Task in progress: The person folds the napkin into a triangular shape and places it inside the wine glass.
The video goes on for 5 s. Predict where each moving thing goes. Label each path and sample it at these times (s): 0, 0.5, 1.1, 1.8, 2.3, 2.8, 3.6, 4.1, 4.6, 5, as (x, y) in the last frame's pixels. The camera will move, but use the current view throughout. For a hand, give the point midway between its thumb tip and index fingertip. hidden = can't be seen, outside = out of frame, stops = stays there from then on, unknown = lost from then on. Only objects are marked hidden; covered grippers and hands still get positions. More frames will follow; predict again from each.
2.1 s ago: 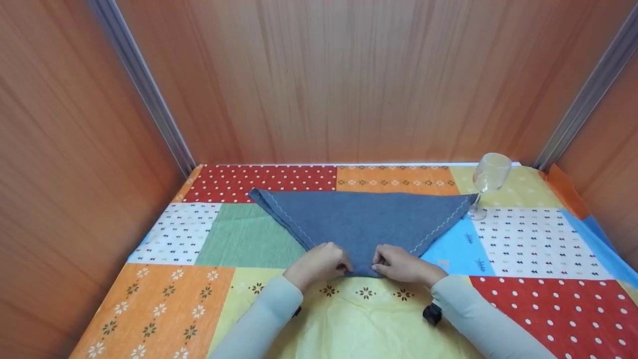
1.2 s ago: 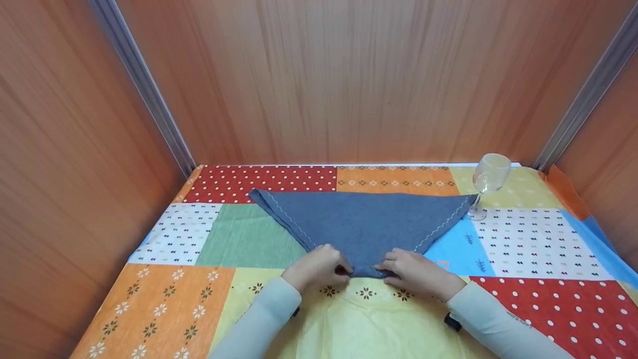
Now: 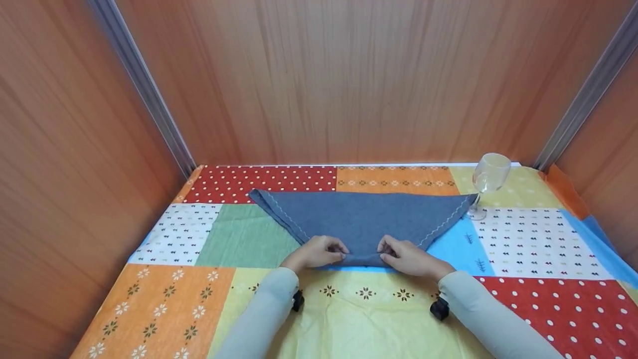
grey-blue cloth napkin: (364, 225) (364, 225) (363, 232) (363, 239) stops
left hand: (341, 256) (340, 255) (340, 265) (340, 276) (339, 282) (340, 284) (341, 293) (340, 287) (338, 275) (336, 272)
right hand: (375, 255) (376, 256) (378, 265) (379, 276) (380, 283) (380, 286) (382, 291) (381, 291) (383, 279) (384, 271)

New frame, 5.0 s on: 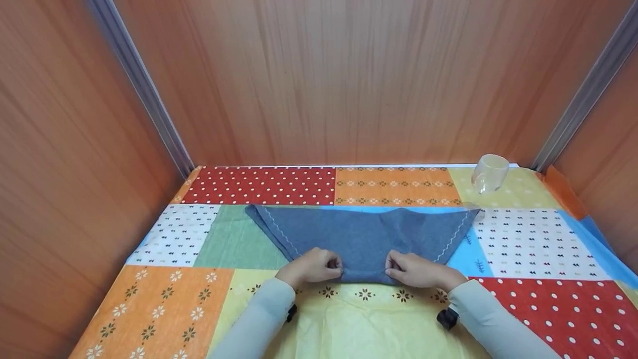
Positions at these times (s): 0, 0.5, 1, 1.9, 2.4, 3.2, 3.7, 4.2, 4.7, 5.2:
left hand: (335, 273) (334, 273) (338, 270) (337, 271) (338, 277) (337, 265) (336, 261) (334, 259) (334, 262) (334, 269)

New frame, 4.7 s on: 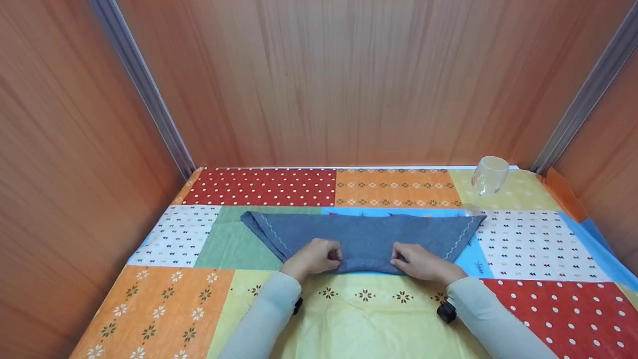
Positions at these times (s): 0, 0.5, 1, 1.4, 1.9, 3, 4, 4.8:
right hand: (387, 264) (391, 270) (389, 270) (387, 271) (389, 278) (389, 269) (388, 261) (390, 263)

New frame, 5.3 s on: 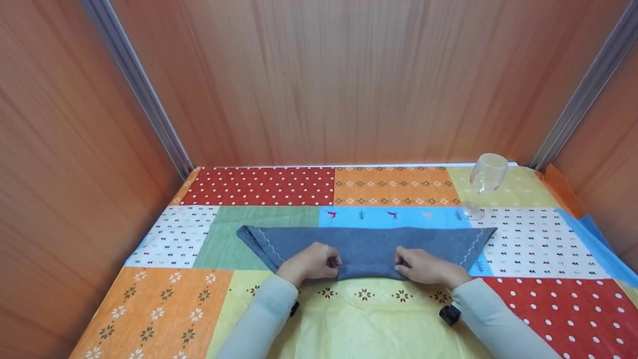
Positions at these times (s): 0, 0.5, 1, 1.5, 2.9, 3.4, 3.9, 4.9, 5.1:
left hand: (334, 271) (336, 270) (336, 271) (338, 276) (333, 257) (331, 256) (330, 257) (330, 266) (328, 267)

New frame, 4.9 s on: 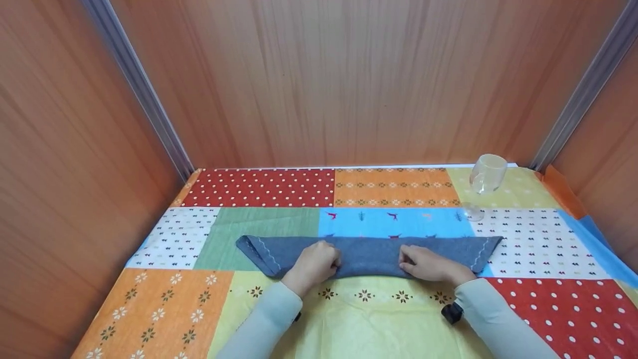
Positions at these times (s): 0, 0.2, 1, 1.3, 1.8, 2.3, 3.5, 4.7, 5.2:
right hand: (396, 266) (396, 266) (394, 268) (396, 273) (396, 272) (396, 267) (395, 253) (400, 263) (400, 264)

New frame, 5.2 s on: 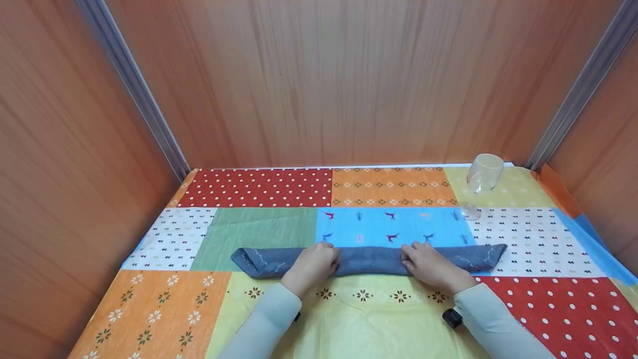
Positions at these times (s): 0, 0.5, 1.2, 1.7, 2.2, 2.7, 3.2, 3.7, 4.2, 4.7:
left hand: (331, 264) (329, 269) (331, 272) (329, 270) (328, 256) (328, 252) (329, 250) (352, 251) stops
right hand: (398, 263) (399, 263) (399, 271) (398, 268) (397, 256) (398, 253) (397, 250) (397, 249) (389, 252) (377, 255)

